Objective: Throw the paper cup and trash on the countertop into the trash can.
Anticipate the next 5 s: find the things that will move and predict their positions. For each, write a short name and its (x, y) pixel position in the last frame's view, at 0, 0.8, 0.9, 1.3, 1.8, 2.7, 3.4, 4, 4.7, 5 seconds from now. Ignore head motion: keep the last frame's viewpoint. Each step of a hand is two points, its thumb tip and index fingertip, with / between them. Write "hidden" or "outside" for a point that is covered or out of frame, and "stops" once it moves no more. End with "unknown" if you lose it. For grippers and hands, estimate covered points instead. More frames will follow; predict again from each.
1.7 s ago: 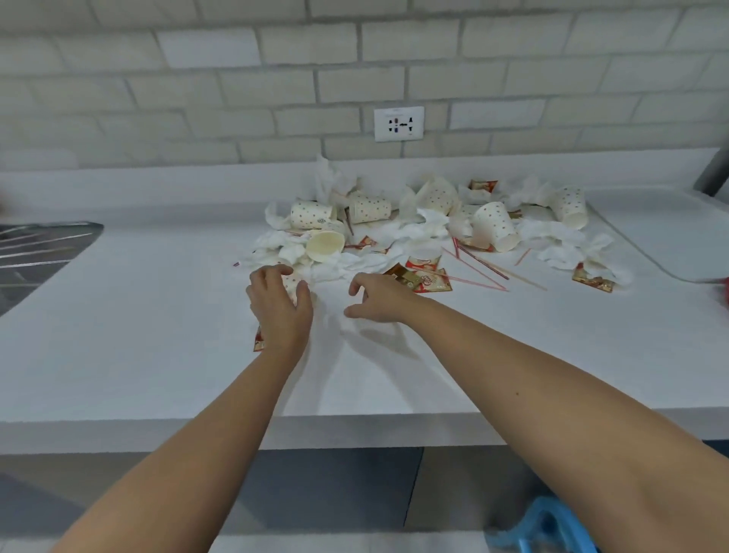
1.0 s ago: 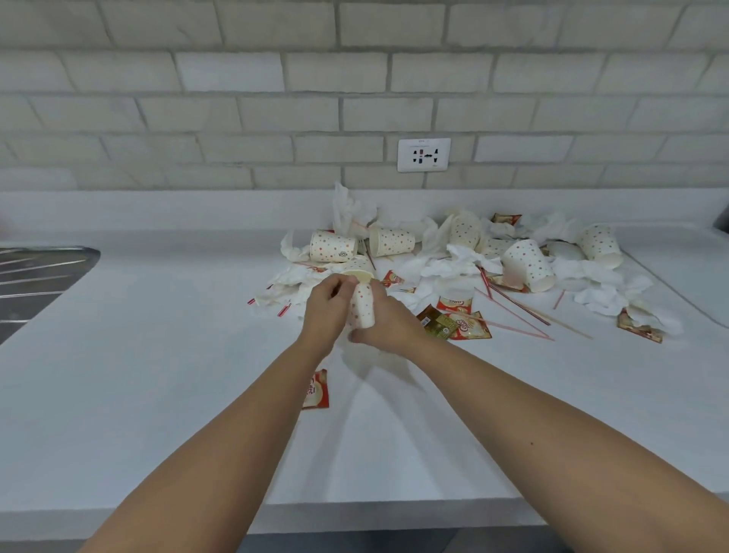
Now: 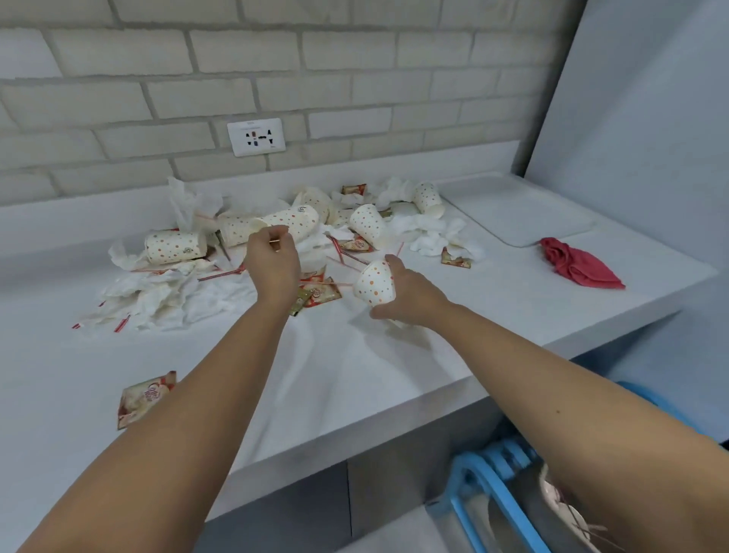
polka-dot paper cup: (376, 283) (689, 417) (686, 427) (689, 486) hidden hidden hidden hidden hidden hidden
polka-dot paper cup: (292, 221) (664, 374) (673, 390) (682, 442) (638, 481) hidden hidden hidden hidden hidden
red and cream sachet: (146, 398) (146, 398) (146, 398) (146, 398) (146, 398) (146, 398) (146, 398) (154, 394) (235, 301) (249, 290)
bunch of brown and red sachets: (314, 292) (314, 292) (314, 292) (314, 292) (314, 292) (314, 292) (314, 292) (294, 294) (321, 295) (324, 293)
crumpled white tissue: (226, 294) (226, 294) (226, 294) (226, 294) (226, 294) (226, 294) (226, 294) (226, 294) (260, 287) (269, 283)
left hand: (280, 233)/(283, 227) (626, 360)/(641, 351) (643, 375)/(656, 371) (679, 422)/(674, 412) (632, 483)/(639, 482) (541, 402)/(562, 395) (315, 347)/(322, 331) (164, 419)/(154, 374) (247, 306)/(232, 303) (258, 300)/(249, 293)
right hand: (370, 313)/(386, 253) (689, 463)/(686, 404) (687, 469)/(684, 413) (661, 472)/(662, 428) (665, 454)/(640, 451) (581, 430)/(582, 433) (369, 334)/(370, 332) (272, 302)/(296, 275) (313, 297)/(331, 281) (320, 295)/(328, 292)

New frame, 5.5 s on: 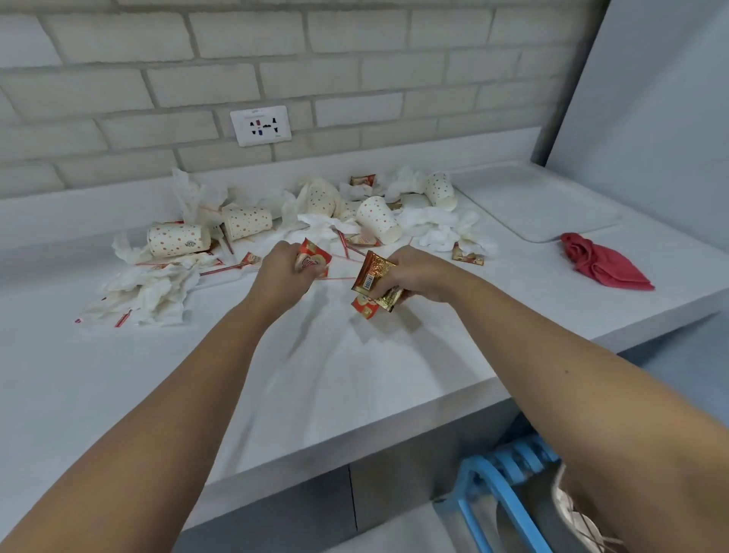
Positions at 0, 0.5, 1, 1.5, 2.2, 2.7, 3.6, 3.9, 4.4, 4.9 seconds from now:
red and cream sachet: (313, 257) (564, 297) (659, 449) hidden hidden hidden hidden hidden hidden hidden
bunch of brown and red sachets: (376, 283) (564, 324) (673, 471) hidden hidden hidden hidden hidden hidden hidden
crumpled white tissue: (370, 334) (487, 398) (622, 472) (597, 499) hidden hidden hidden hidden hidden hidden
bunch of thin red straws: (276, 299) (276, 299) (276, 299) (276, 299) (276, 299) (276, 299) (312, 315) (326, 307) (377, 303) (387, 285)
red straw and wooden stirrer bunch: (386, 262) (386, 262) (386, 262) (386, 262) (386, 262) (386, 262) (377, 261) (372, 257) (377, 261) (392, 257)
left hand: (322, 259)/(312, 260) (549, 296)/(538, 281) (646, 447)/(623, 437) (634, 490)/(620, 444) (572, 352)/(578, 346) (367, 303)/(371, 296) (322, 303)/(319, 296) (330, 304)/(330, 298) (367, 300)/(363, 304) (373, 283)/(373, 280)
right hand: (371, 297)/(371, 288) (571, 341)/(568, 332) (685, 490)/(719, 502) (667, 512)/(651, 479) (588, 386)/(591, 395) (444, 312)/(439, 317) (401, 261)/(401, 256) (392, 258)/(391, 255) (393, 266)/(396, 270) (411, 263)/(409, 270)

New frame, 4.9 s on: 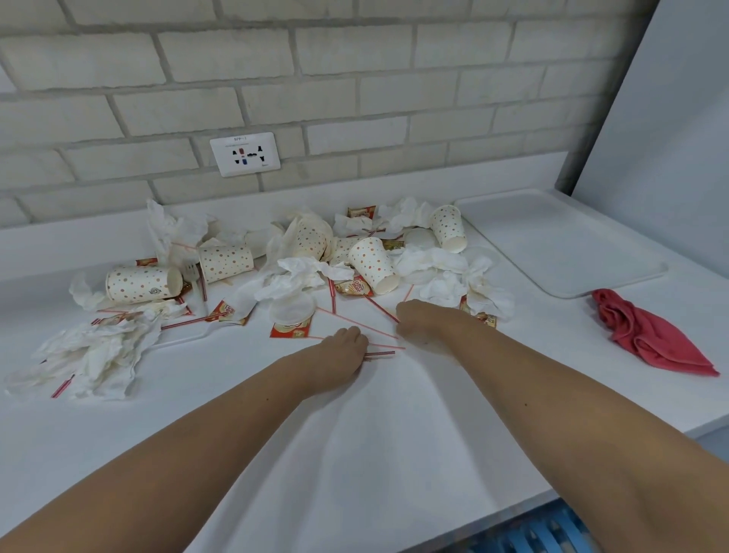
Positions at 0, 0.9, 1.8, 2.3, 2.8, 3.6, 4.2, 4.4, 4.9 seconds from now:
bunch of thin red straws: (374, 355) (368, 343) (429, 354) (695, 540) outside outside hidden hidden hidden
red straw and wooden stirrer bunch: (385, 311) (412, 333) (471, 365) (728, 494) outside hidden hidden hidden hidden
left hand: (358, 350)/(360, 343) (357, 343)/(358, 345) (415, 358)/(418, 357) (709, 493)/outside outside outside (533, 422)/(531, 428) (418, 384)/(410, 378) (246, 345)/(245, 334)
right hand: (406, 323)/(405, 328) (437, 355)/(431, 350) (486, 383)/(481, 397) (717, 465)/(695, 474) outside outside (553, 461)/(585, 495) (456, 393)/(489, 445) (313, 349)/(330, 386)

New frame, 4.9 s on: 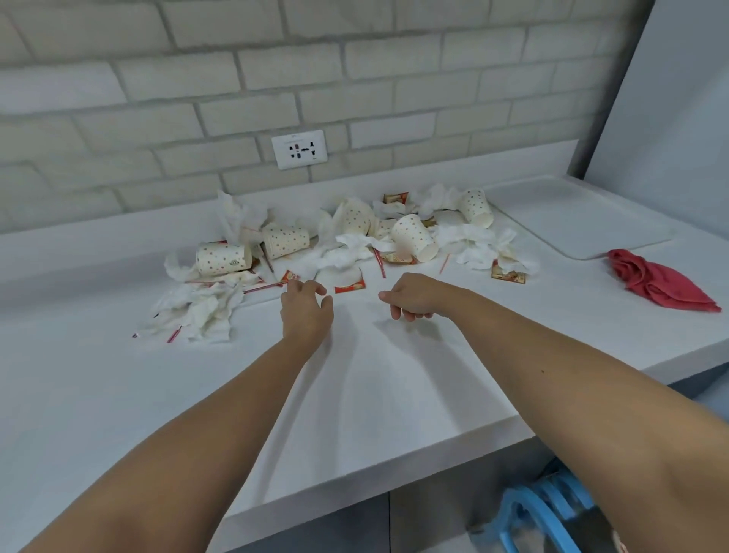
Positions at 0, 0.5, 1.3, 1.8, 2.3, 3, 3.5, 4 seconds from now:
polka-dot paper cup: (415, 237) (415, 237) (403, 231) (411, 216) (445, 236) outside (716, 525) outside
crumpled white tissue: (351, 250) (351, 250) (369, 244) (365, 213) (417, 247) (690, 343) outside (714, 450)
left hand: (324, 296)/(320, 289) (344, 267)/(336, 246) (350, 252)/(352, 240) (342, 217)/(345, 216) (400, 239)/(404, 235) (638, 313)/(659, 325) (669, 384)/(692, 399) (665, 410)/(671, 424)
right hand: (382, 294)/(399, 319) (393, 270)/(399, 275) (401, 250)/(404, 218) (403, 237)/(415, 199) (434, 259)/(459, 220) (704, 367)/(714, 385) (720, 517)/(724, 529) (719, 441)/(669, 447)

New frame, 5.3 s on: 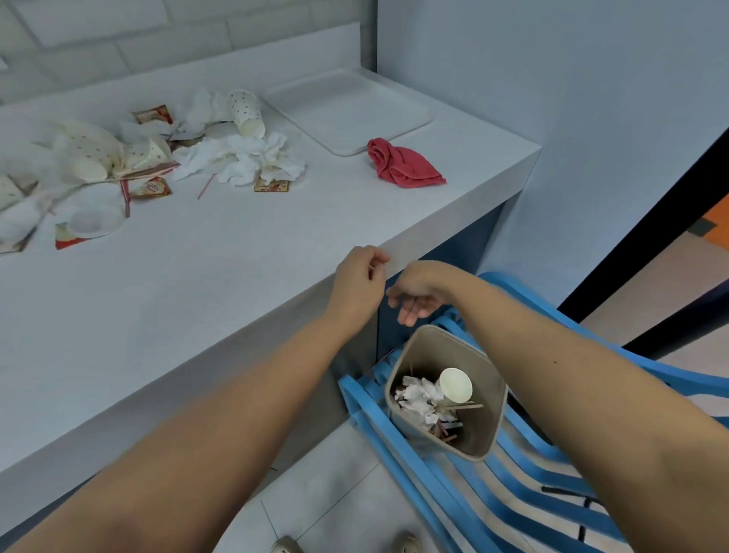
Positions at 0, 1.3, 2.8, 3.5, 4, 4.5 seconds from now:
crumpled white tissue: hidden outside outside outside (225, 212) (402, 337)
crumpled white tissue: hidden hidden (10, 265) (104, 217) (297, 223) (458, 330)
left hand: (375, 263)/(384, 256) outside outside outside (203, 162)/(212, 170) (407, 291)/(406, 324)
right hand: (388, 291)/(394, 308) (8, 270)/(11, 275) outside (39, 196)/(7, 198) (264, 197)/(251, 199) (467, 307)/(453, 312)

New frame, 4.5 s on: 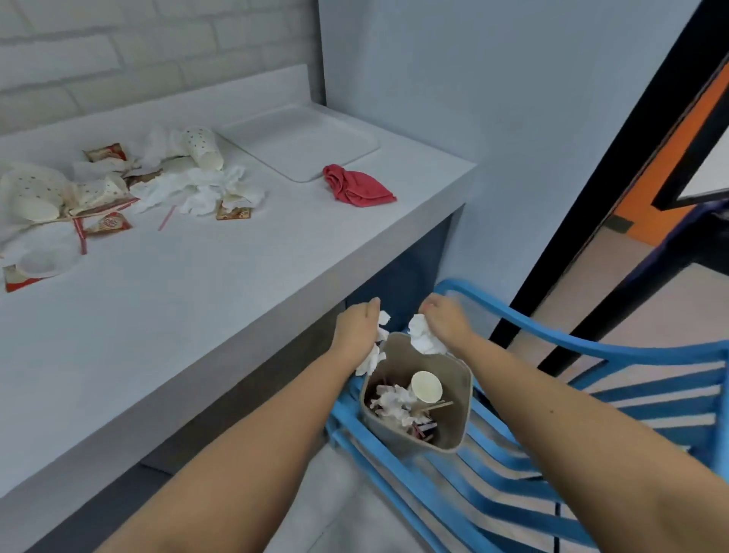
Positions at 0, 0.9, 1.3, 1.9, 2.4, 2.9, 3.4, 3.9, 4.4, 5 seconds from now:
crumpled white tissue: (374, 345) (396, 380) stops
crumpled white tissue: (425, 334) (416, 415) stops
crumpled white tissue: (169, 187) (169, 187) (169, 187) (169, 187) (169, 187) (169, 187) (203, 175) (186, 139) (172, 162) (264, 220)
crumpled white tissue: (222, 194) (222, 194) (222, 194) (222, 194) (222, 194) (231, 186) (254, 201) (258, 217) (247, 225) (324, 268)
gold and brown sachet: (233, 212) (233, 212) (233, 212) (233, 212) (233, 212) (233, 212) (233, 212) (232, 211) (231, 220) (294, 269)
left hand: (373, 300)/(376, 329) (408, 341)/(401, 323) (360, 275)/(365, 270) (176, 241)/(181, 235) (173, 222)/(174, 214) (218, 208)/(217, 187) (200, 178)/(189, 180) (183, 147)/(172, 149) (151, 157)/(149, 145) (252, 213)/(264, 207)
right hand: (429, 310)/(417, 316) (445, 363)/(432, 364) (383, 319)/(372, 322) (239, 252)/(239, 262) (224, 200)/(221, 209) (226, 197)/(234, 172) (254, 192)/(253, 196) (226, 203)/(244, 200) (243, 215)/(237, 211) (301, 269)/(307, 255)

